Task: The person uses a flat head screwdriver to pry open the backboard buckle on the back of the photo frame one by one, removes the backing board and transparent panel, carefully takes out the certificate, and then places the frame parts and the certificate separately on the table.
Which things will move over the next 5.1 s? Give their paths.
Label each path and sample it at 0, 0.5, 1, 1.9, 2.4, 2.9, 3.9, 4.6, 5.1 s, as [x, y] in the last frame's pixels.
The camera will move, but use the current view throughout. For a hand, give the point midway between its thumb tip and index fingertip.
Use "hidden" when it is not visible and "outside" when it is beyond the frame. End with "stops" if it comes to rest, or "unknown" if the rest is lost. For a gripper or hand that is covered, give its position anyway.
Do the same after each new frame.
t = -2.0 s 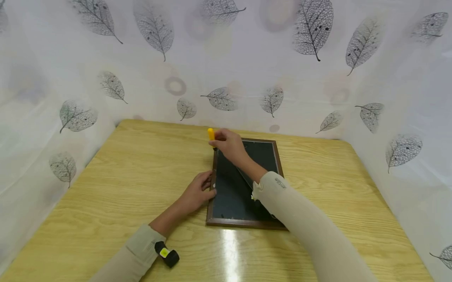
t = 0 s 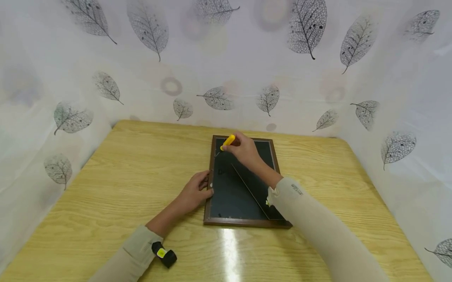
yellow-handled screwdriver: [225, 146] [222, 144] [231, 147] [241, 155] [264, 166] [261, 163] [266, 170] [263, 183] [260, 168]
left hand: [213, 180] [212, 180] [212, 180] [212, 178] [207, 160] [211, 164] [203, 154] [200, 150] [185, 165]
right hand: [224, 146] [221, 146] [231, 147] [244, 156] [265, 168] [263, 164] [268, 172] [265, 185] [263, 170]

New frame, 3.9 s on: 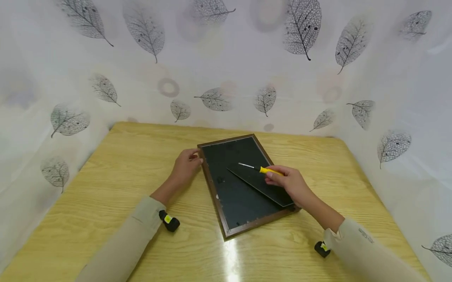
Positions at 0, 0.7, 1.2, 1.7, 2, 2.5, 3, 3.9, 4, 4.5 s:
yellow-handled screwdriver: [263, 170] [261, 183] [258, 169] [258, 171] [256, 185] [258, 180] [262, 165] [264, 181] [264, 180] [268, 167]
left hand: [201, 155] [198, 151] [183, 166] [182, 165] [185, 159] [184, 164] [186, 179] [192, 164] [192, 165] [193, 172]
right hand: [266, 172] [263, 185] [260, 170] [260, 174] [258, 186] [261, 180] [264, 165] [267, 182] [267, 180] [270, 169]

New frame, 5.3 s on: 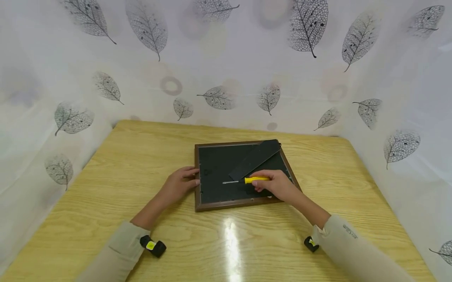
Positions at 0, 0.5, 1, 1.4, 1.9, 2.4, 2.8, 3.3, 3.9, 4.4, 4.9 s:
yellow-handled screwdriver: [249, 180] [229, 187] [226, 187] [225, 186] [224, 185] [220, 181] [212, 178] [206, 177] [202, 176] [203, 175] [215, 179]
right hand: [252, 181] [233, 188] [229, 189] [226, 188] [226, 185] [220, 181] [210, 179] [203, 179] [200, 179] [200, 179] [214, 180]

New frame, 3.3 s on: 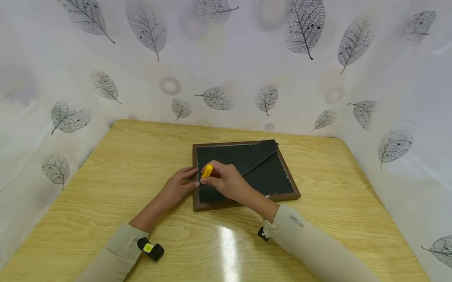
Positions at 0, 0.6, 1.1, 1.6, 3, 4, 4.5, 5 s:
yellow-handled screwdriver: [205, 176] [201, 175] [201, 175] [214, 178] [239, 182] [273, 166] [274, 172] [268, 190]
left hand: [197, 176] [197, 175] [197, 176] [198, 176] [197, 176] [197, 176] [196, 170] [196, 157]
right hand: [202, 179] [198, 179] [198, 178] [212, 179] [243, 182] [276, 166] [276, 173] [272, 189]

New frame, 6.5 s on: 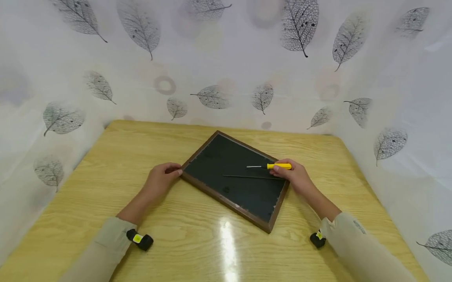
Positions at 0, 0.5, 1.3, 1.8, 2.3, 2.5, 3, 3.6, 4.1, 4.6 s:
brown wooden photo frame with black backing: [239, 176] [239, 177] [240, 178] [240, 179] [241, 181] [240, 181] [241, 181] [244, 186] stops
yellow-handled screwdriver: [270, 166] [271, 179] [268, 161] [271, 170] [265, 190] [266, 186] [262, 164] [264, 183] [253, 202] [272, 166]
left hand: [181, 168] [186, 154] [202, 177] [204, 171] [206, 160] [207, 165] [204, 186] [208, 172] [210, 165] [187, 179]
right hand: [274, 166] [273, 179] [271, 160] [273, 171] [268, 190] [269, 186] [264, 164] [267, 183] [256, 202] [275, 167]

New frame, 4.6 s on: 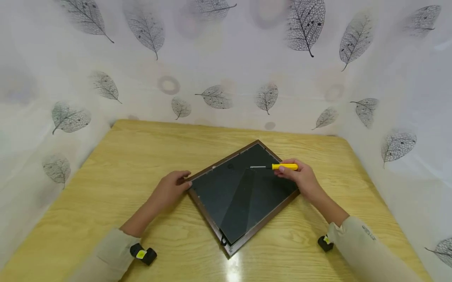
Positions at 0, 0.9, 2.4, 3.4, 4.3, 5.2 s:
yellow-handled screwdriver: [275, 167] [283, 174] [254, 168] [228, 157] [221, 159] [210, 149]
left hand: [191, 179] [190, 171] [196, 167] unknown
right hand: [279, 168] [286, 174] [257, 168] [230, 156] [222, 158] [208, 148]

